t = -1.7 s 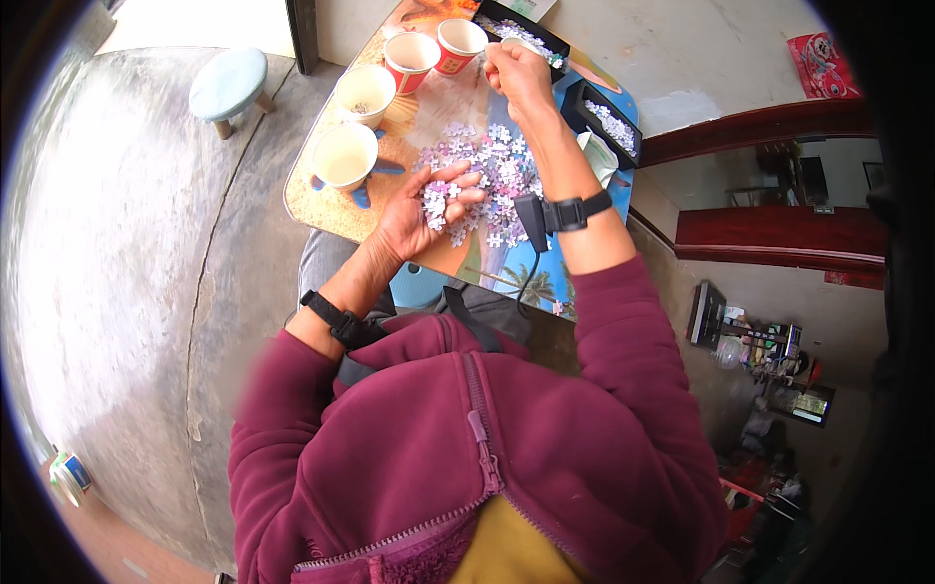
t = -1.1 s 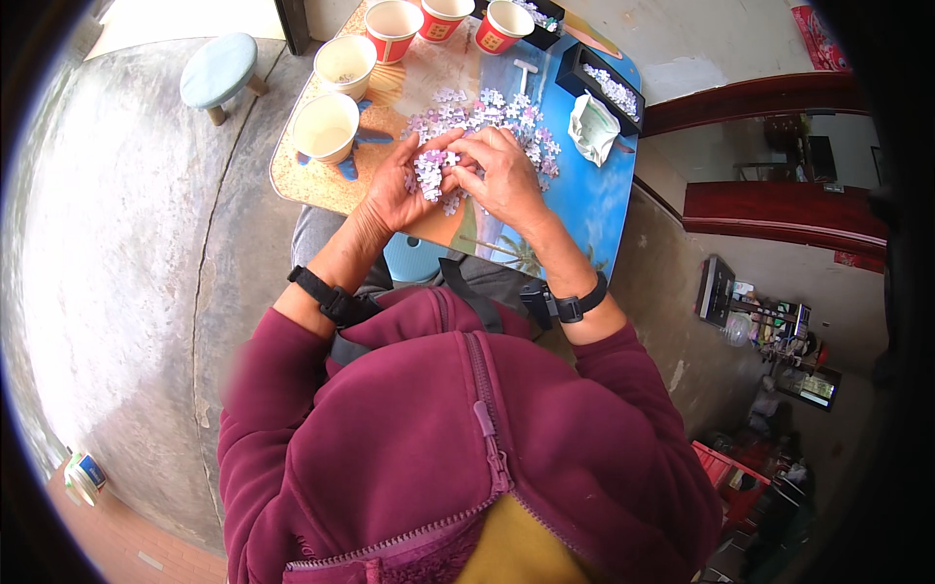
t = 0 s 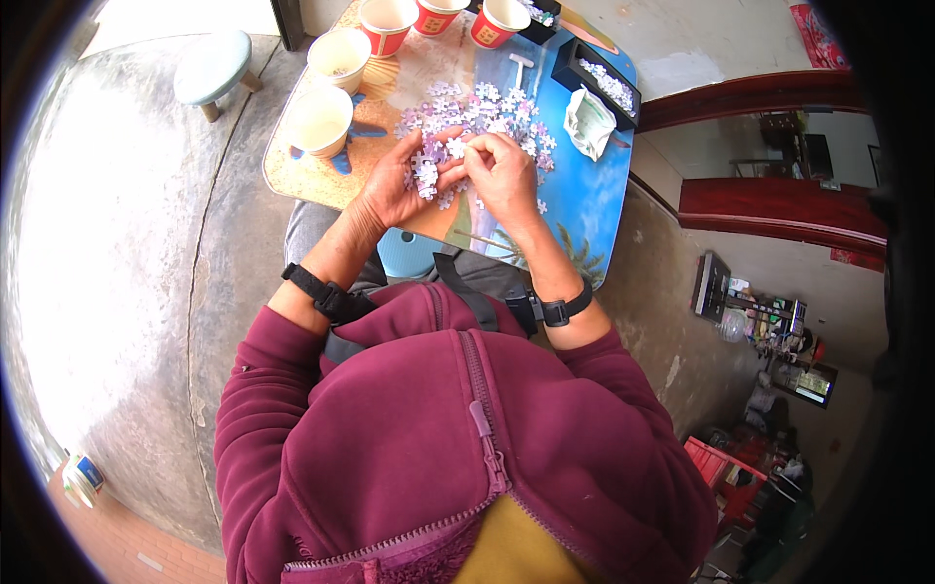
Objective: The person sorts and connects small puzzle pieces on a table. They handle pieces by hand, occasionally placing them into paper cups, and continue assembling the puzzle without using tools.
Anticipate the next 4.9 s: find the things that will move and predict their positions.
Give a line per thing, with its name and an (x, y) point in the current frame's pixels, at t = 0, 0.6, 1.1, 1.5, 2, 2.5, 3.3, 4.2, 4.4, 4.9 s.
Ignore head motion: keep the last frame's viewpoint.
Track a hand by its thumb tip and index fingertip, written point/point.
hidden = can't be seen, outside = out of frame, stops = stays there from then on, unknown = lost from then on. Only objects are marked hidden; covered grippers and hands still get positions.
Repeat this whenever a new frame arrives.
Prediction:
small puzzle piece: hidden hidden hidden hidden hidden hidden (459, 142) (463, 145) (464, 140) outside
left hand: (418, 129)/(459, 133) (445, 144)/(462, 147) (444, 147)/(444, 153) (442, 142)/(439, 152) (446, 142)/(442, 150) (442, 138)/(440, 149) (441, 140)/(440, 150) (452, 150)/(451, 161) (448, 146)/(453, 157) (433, 135)/(455, 155)
right hand: (471, 149)/(472, 152) (472, 154)/(474, 162) (468, 149)/(467, 155) (473, 145)/(474, 149) (472, 123)/(474, 122) (413, 9)/(416, 9) (468, 148)/(464, 149) (472, 139)/(468, 142) (471, 132)/(468, 133) (475, 2)/(471, 4)

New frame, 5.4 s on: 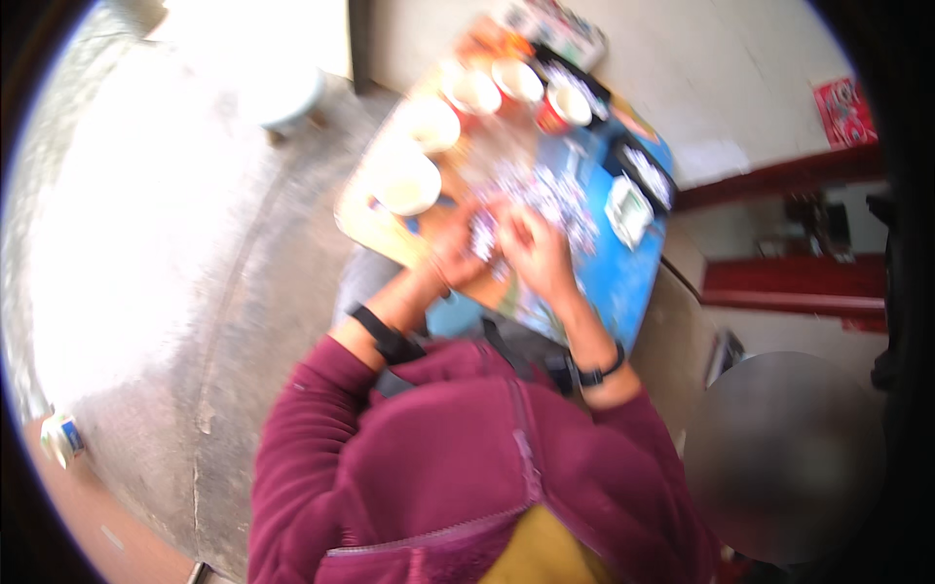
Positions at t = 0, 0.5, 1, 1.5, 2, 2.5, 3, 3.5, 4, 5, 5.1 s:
bunch of purple puzzle pieces: (482, 235) (495, 241) (508, 247) (491, 248) (492, 247) (492, 243) (494, 244) (494, 247) stops
small puzzle piece: hidden hidden hidden hidden hidden hidden (540, 238) (551, 215) (541, 186) hidden hidden
left hand: (477, 197)/(505, 200) (495, 202)/(510, 206) (517, 224)/(522, 233) (504, 223)/(502, 233) (504, 223)/(501, 228) (502, 220)/(497, 223) (504, 223)/(500, 227) (507, 226)/(502, 230) stops
right hand: (504, 236)/(506, 219) (495, 234)/(493, 220) (528, 223)/(524, 218) (524, 238)/(521, 223) (520, 234)/(525, 222) (536, 235)/(543, 232) (547, 246)/(551, 245) (556, 228)/(560, 230) (546, 199)/(550, 200) (477, 125)/(477, 118) (499, 141)/(500, 134)

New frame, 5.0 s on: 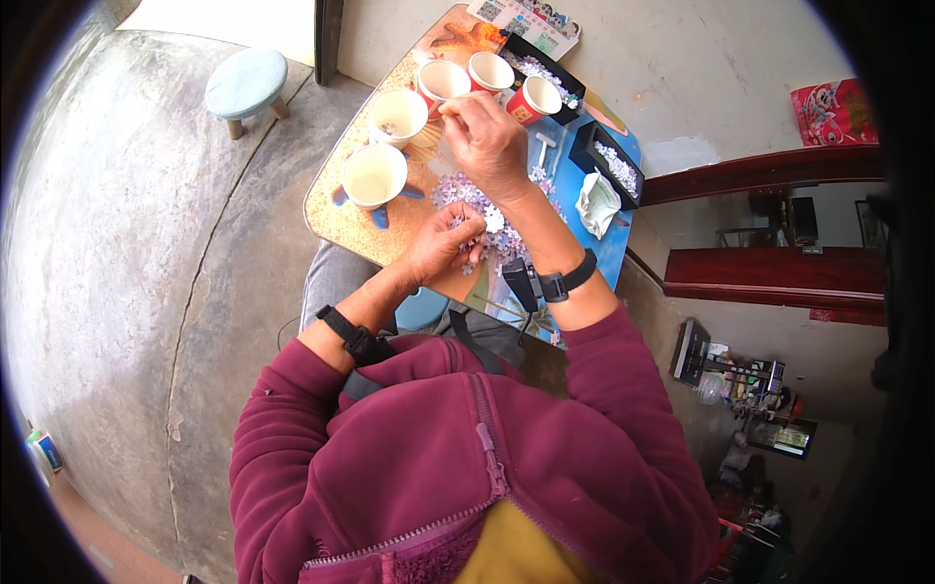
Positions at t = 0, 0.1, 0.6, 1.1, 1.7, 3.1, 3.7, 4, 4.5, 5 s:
white paper cup: (397, 117) (397, 117) (397, 117) (397, 117) (437, 130) (466, 238) (470, 246) (469, 243) (479, 236) (469, 232)
bunch of purple puzzle pieces: (469, 247) (469, 247) (464, 241) (465, 247) (462, 250) (430, 264) (434, 268) (435, 263) stops
small puzzle piece: (494, 220) (493, 219) (486, 222) (491, 224) (482, 239) hidden hidden hidden hidden hidden
left hand: (481, 221)/(479, 225) (480, 220)/(478, 224) (475, 218)/(472, 221) (479, 221)/(474, 226) (470, 231)/(470, 231) (436, 192)/(473, 231) (454, 208)/(466, 255) (452, 204)/(465, 251) (460, 197)/(462, 249) (446, 194)/(464, 242)
right hand: (451, 116)/(451, 109) (472, 134)/(474, 126) (494, 210)/(490, 210) (456, 158)/(454, 131) (466, 159)/(458, 144) (516, 297)/(506, 262) (463, 296)/(468, 259) (462, 288)/(467, 255) (463, 279)/(468, 253) (486, 279)/(487, 254)

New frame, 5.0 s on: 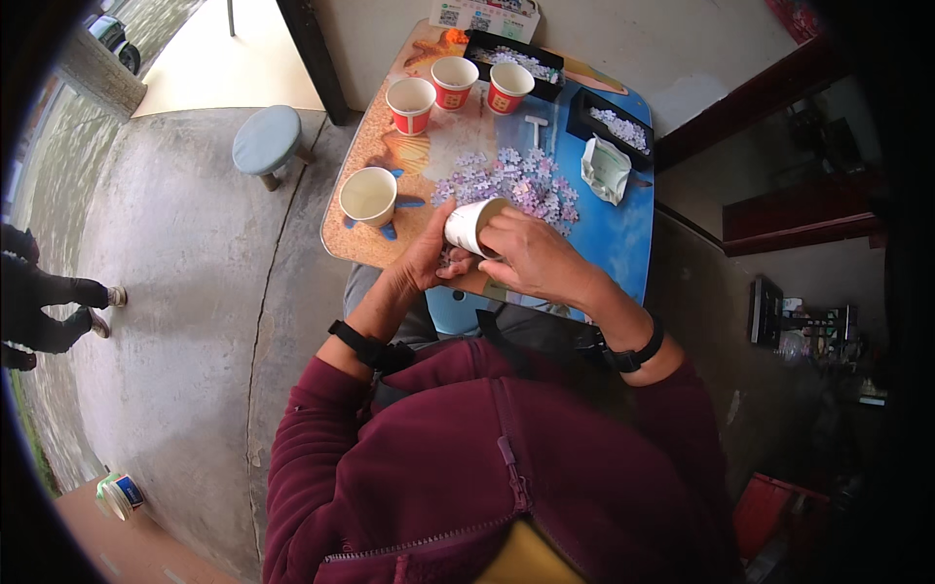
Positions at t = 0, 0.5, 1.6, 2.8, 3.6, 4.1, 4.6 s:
white paper cup: (472, 226) (471, 215) (460, 191) (455, 190) (383, 145) stops
bunch of purple puzzle pieces: (447, 258) (442, 256) (437, 240) (444, 237) (432, 251) (442, 249) (452, 227)
left hand: (446, 196)/(474, 238) (434, 193)/(477, 224) (422, 177)/(461, 209) (423, 177)/(473, 207) (435, 216)/(449, 232) (446, 220)/(456, 230) (467, 192)/(473, 208)
right hand: (488, 267)/(484, 243) (515, 223)/(501, 201) (521, 163)/(506, 172) (465, 170)/(469, 166) (475, 207)/(472, 176) (468, 214)/(456, 192) (469, 189)/(464, 177)

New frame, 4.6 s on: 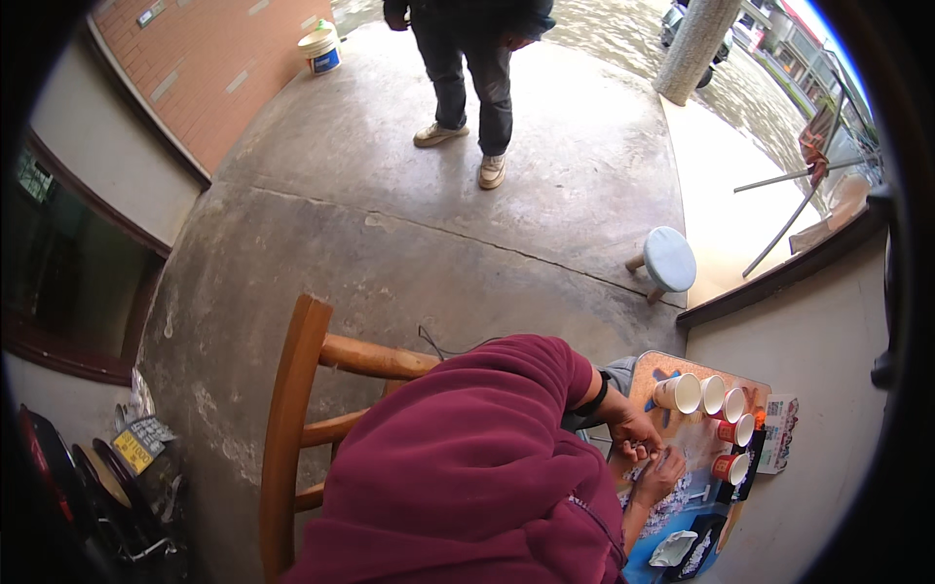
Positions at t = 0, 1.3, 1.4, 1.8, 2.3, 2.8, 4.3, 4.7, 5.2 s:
bunch of purple puzzle pieces: (634, 445) (650, 464) (644, 465) (641, 465) stops
small puzzle piece: hidden hidden hidden hidden (654, 479) (660, 480) (665, 497) (721, 490) hidden
left hand: (662, 453)/(650, 460) (665, 451)/(662, 470) (665, 451)/(662, 472) (664, 453)/(654, 477) (665, 458)/(651, 478) (657, 473)/(651, 478) stops
right hand: (662, 455)/(671, 449) (678, 465)/(681, 460) (682, 471)/(684, 465) (652, 489)/(660, 486) (649, 483)/(653, 483) (656, 485)/(652, 486) (667, 502)/(662, 502) (722, 496)/(716, 496) (680, 489)/(683, 486)

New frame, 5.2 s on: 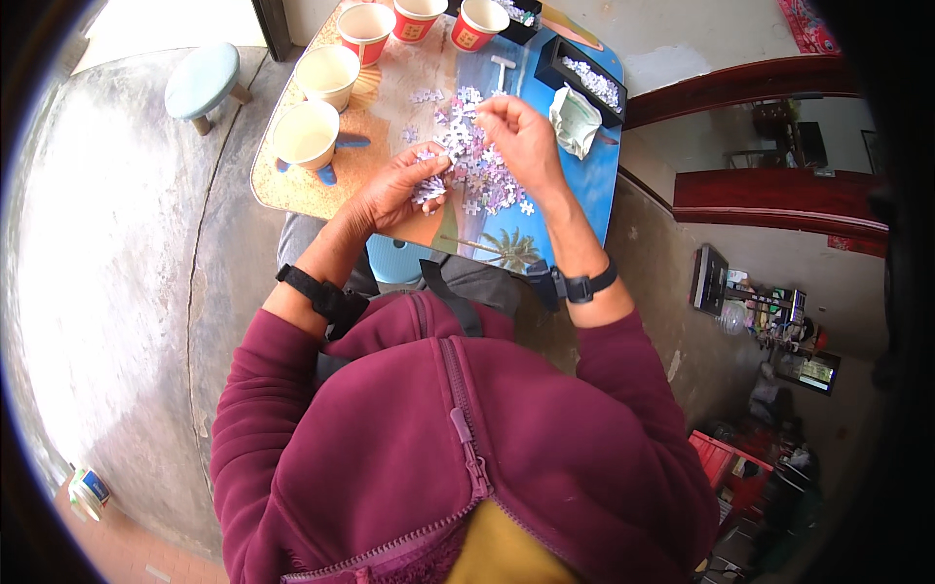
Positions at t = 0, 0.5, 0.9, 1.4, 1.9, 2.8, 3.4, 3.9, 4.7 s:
small puzzle piece: hidden (450, 162) (456, 165) (471, 161) (451, 162) (459, 164) (461, 165) (460, 166) hidden
right hand: (481, 118)/(478, 110) (459, 166)/(456, 152) (466, 164)/(465, 156) (483, 159)/(480, 153) (470, 167)/(470, 160) (475, 167)/(478, 162) (479, 165)/(475, 163) (474, 167)/(472, 165) (574, 121)/(568, 128)

